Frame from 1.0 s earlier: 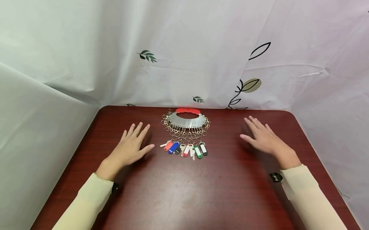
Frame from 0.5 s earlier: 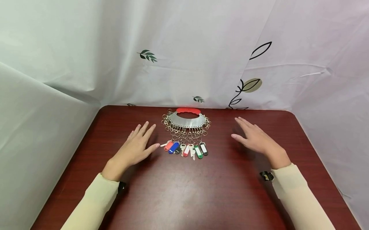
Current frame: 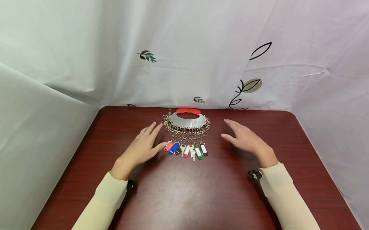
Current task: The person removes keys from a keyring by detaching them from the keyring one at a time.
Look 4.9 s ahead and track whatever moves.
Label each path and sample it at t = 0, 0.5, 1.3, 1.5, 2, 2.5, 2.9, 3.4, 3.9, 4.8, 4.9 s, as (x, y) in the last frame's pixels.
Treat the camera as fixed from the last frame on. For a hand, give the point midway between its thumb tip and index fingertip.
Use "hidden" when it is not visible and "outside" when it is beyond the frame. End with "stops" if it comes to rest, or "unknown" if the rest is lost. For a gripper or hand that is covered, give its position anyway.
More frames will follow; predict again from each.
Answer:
key with black tag: (204, 149) (204, 149) (204, 149) (204, 149) (204, 149) (204, 149) (204, 149) (203, 147) (201, 143) (201, 140) (201, 139)
left hand: (161, 134) (169, 133) (177, 134) (181, 134) (186, 135) (192, 139) (192, 141) (193, 140) (193, 134) stops
right hand: (222, 128) (211, 128) (202, 134) (202, 134) (200, 137) (200, 140) (202, 139) (200, 136) (195, 133) stops

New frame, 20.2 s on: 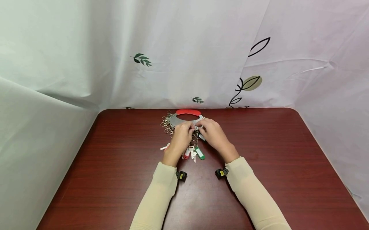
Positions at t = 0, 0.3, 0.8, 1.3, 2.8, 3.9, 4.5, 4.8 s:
key with black tag: (202, 136) (202, 137) (201, 136) (201, 135) (211, 126) (243, 119) (240, 121) (237, 123)
left hand: (191, 130) (191, 130) (192, 130) (192, 130) (195, 138) (177, 137) (173, 146) (172, 148)
right hand: (195, 127) (195, 128) (196, 127) (198, 127) (211, 118) (245, 109) (238, 112) (233, 115)

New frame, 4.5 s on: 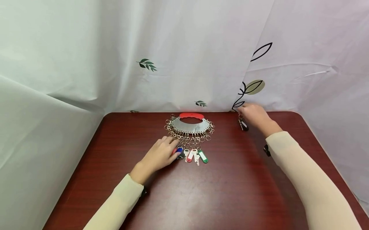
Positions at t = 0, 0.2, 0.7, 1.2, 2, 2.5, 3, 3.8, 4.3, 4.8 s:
key with black tag: (243, 124) (240, 126) (235, 126) (237, 125) stops
key with green tag: (202, 156) (202, 156) (202, 156) (202, 156) (202, 156) (202, 156) (202, 156) (202, 152) (201, 146) (201, 145)
left hand: (177, 148) (175, 150) (173, 152) (173, 149) (177, 144) (184, 145) (186, 146) (191, 141) (191, 137) (190, 135)
right hand: (241, 115) (236, 118) (229, 120) (222, 120) (198, 139) (197, 144) (199, 145) (195, 140) (194, 137) (193, 135)

